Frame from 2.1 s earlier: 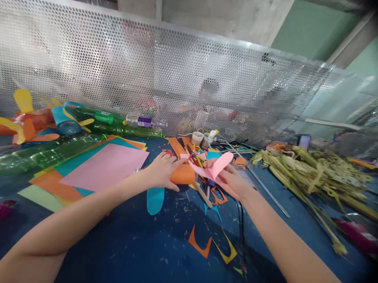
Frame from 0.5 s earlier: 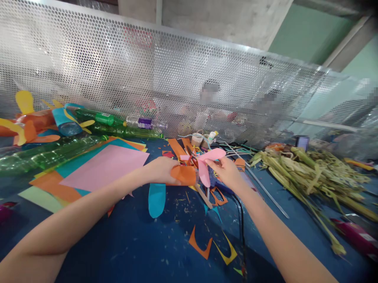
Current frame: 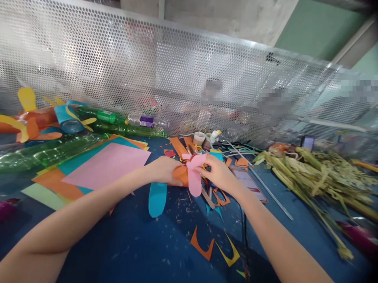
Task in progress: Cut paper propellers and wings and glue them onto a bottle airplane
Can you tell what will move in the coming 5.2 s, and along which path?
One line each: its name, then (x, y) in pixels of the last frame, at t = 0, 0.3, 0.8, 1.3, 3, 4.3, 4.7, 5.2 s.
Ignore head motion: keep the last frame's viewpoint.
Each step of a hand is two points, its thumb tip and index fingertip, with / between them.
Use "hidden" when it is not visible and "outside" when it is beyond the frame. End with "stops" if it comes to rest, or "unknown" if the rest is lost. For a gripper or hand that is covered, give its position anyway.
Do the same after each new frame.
plastic bottle airplane with orange body and blue wings: (176, 174) (176, 174) (175, 174) (176, 173) (176, 173) (173, 176) (167, 174) (168, 175)
left hand: (183, 185)/(182, 174) (184, 185)/(182, 173) (183, 184)/(183, 173) (183, 184)/(186, 163) (183, 183)/(192, 167) (175, 184)/(183, 164) (175, 153)/(174, 150) (148, 181)/(159, 162)
right hand: (196, 167)/(195, 167) (196, 166)/(196, 168) (195, 168)/(195, 168) (195, 168)/(194, 164) (197, 168)/(195, 168) (192, 171)/(191, 169) (191, 172)/(190, 170) (198, 162)/(197, 159)

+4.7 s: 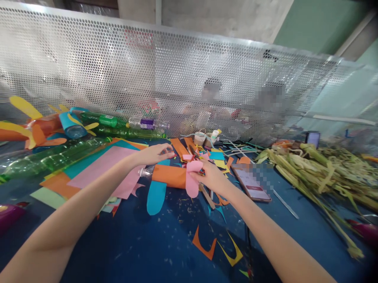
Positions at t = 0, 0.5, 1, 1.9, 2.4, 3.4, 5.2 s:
plastic bottle airplane with orange body and blue wings: (168, 175) (168, 175) (170, 158) (168, 154) (167, 155) (166, 160) (166, 155)
rounded pink paper tail wing: (193, 176) (193, 172) (188, 146) (182, 138) (184, 143) (186, 160) (186, 148)
left hand: (175, 154)/(174, 151) (150, 182)/(160, 164) (158, 170)/(158, 156) (157, 167)/(153, 155) (157, 169)/(153, 154) (151, 169)/(154, 154) (154, 166)/(153, 155)
right hand: (192, 172)/(191, 170) (198, 162)/(198, 159) (204, 166)/(205, 167) (203, 182)/(199, 177) (196, 174)/(194, 171) (176, 193)/(171, 190) (192, 170)/(192, 173)

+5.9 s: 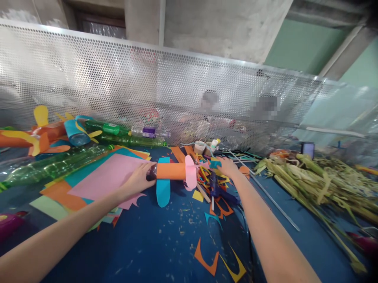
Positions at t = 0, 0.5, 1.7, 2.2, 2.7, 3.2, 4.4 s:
plastic bottle airplane with orange body and blue wings: (171, 171) (171, 171) (177, 181) stops
rounded pink paper tail wing: (191, 172) (191, 171) (198, 186) stops
blue paper rectangle: (215, 164) (215, 165) (181, 174) (181, 199) (178, 227) (183, 224) (187, 222)
left hand: (155, 179)/(158, 165) (155, 179)/(158, 165) (149, 168)/(156, 162) (178, 204)/(182, 192) (180, 233)/(190, 218) (184, 233)/(189, 214) (176, 228)/(177, 228)
right hand: (218, 165)/(216, 157) (218, 164)/(219, 161) (198, 166)/(192, 160) (197, 182)/(193, 173) (191, 239)/(189, 235) (192, 235)/(192, 236) (199, 226)/(202, 228)

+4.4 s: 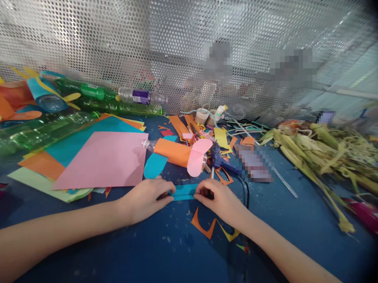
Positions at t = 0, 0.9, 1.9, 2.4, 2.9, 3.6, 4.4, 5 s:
left hand: (172, 198)/(174, 197) (169, 193)/(174, 197) (175, 205)/(183, 203) (174, 207)/(182, 204) (170, 204)/(164, 208) (160, 207)/(155, 212) (159, 207)/(156, 210) (167, 202)/(163, 201)
right hand: (197, 195)/(199, 197) (197, 194)/(197, 195) (196, 194)/(194, 193) (192, 205)/(185, 202) (203, 197)/(208, 206) (209, 194)/(214, 202) (197, 204)/(190, 203) (196, 199)/(193, 199)

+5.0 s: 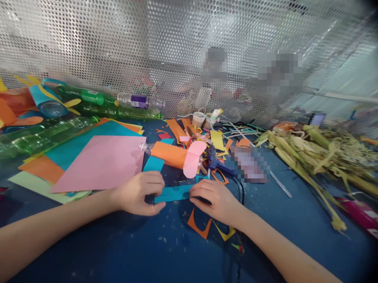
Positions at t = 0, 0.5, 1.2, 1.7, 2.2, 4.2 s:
blue paper rectangle: (175, 193) (180, 193) (185, 200) (179, 157) (178, 156) (174, 151)
scissors with red and yellow handles: (200, 137) (200, 137) (200, 137) (203, 138) (206, 138) (205, 119)
left hand: (163, 203)/(160, 202) (169, 201)/(174, 204) (188, 194)/(187, 173) (181, 148)/(181, 155) (177, 147)/(174, 156) (173, 140)/(172, 150)
right hand: (192, 200)/(189, 200) (191, 200)/(189, 201) (191, 183)/(190, 179) (184, 139)/(186, 139) (206, 141)/(206, 143) (199, 113)/(198, 115)

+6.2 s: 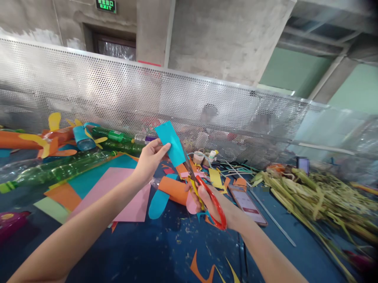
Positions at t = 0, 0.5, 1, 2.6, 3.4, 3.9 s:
blue paper rectangle: (171, 144) (170, 144) (171, 144) (168, 146) (177, 156) (177, 157)
left hand: (171, 144)/(172, 144) (171, 144)/(172, 144) (172, 144)/(173, 143) (169, 141)/(172, 144) (181, 152)/(181, 156) (180, 152)/(181, 156)
right hand: (190, 195)/(186, 190) (194, 186)/(195, 198) (192, 186)/(196, 197) unknown

